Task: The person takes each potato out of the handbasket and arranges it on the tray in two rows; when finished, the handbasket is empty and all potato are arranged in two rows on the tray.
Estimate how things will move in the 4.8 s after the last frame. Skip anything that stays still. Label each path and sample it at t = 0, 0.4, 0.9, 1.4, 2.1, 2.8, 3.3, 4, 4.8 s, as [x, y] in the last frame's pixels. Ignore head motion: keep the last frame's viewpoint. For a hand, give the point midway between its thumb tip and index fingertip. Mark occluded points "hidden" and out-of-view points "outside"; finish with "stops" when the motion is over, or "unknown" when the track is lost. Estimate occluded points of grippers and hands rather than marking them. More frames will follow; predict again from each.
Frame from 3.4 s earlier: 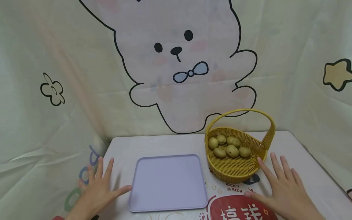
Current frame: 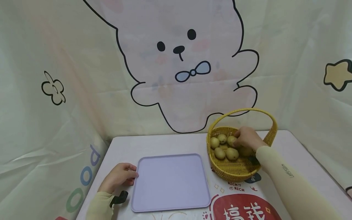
yellow potato: [233, 142] [232, 142] [216, 156] [183, 160] [157, 165] [155, 167] stops
right hand: [236, 143] [235, 143] [218, 156] [184, 160] [157, 166] [156, 167] [156, 167] [158, 165] [232, 148]

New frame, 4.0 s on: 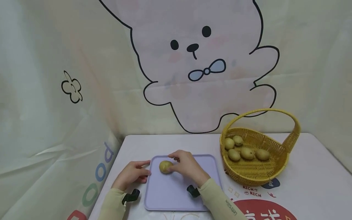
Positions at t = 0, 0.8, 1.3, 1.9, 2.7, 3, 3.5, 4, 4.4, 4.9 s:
yellow potato: [247, 153] [247, 153] [247, 153] [247, 153] [248, 152] [247, 150] [223, 160] [192, 166] [185, 167] [185, 167]
right hand: [170, 165] [248, 151] [251, 149] [251, 152] [250, 154] [250, 151] [225, 162] [194, 167] [186, 168] [186, 168]

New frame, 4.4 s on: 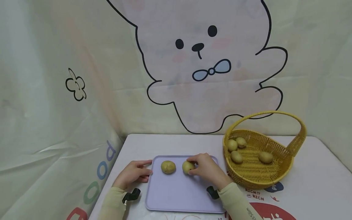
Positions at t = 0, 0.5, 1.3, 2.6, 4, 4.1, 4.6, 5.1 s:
right hand: [190, 169] [189, 169] [190, 169] [216, 167] [235, 145] stops

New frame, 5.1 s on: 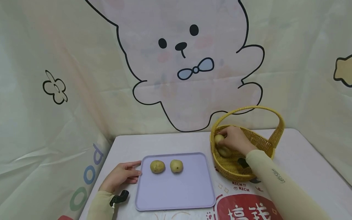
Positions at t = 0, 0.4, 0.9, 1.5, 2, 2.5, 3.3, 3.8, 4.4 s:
yellow potato: [219, 140] [226, 143] [213, 159] [194, 163] stops
right hand: [221, 141] [228, 143] [216, 160] [195, 164] [195, 164] [195, 164] [195, 164] [196, 164] [202, 167]

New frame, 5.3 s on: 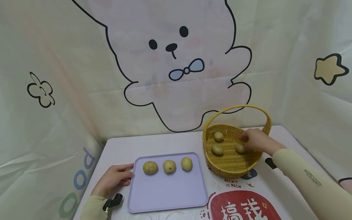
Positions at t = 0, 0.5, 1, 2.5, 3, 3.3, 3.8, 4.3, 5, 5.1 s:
yellow potato: [241, 149] [241, 148] [240, 148] [218, 153] [179, 174] [163, 181] [150, 190] stops
right hand: [243, 145] [243, 148] [243, 150] [219, 156] [180, 176] [164, 183] [150, 192] stops

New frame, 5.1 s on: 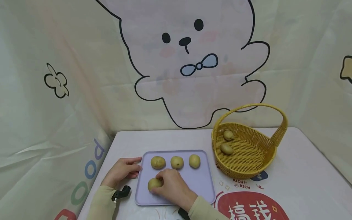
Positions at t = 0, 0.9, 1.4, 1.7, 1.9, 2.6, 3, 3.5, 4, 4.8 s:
yellow potato: [228, 135] [228, 135] [228, 135] [228, 135] [228, 135] [228, 135] [229, 135] [231, 140] [221, 155] [181, 176]
right hand: [155, 188] [222, 155] [236, 135] [235, 134] [234, 134] [232, 136] [233, 136] [234, 141] [222, 157] [183, 179]

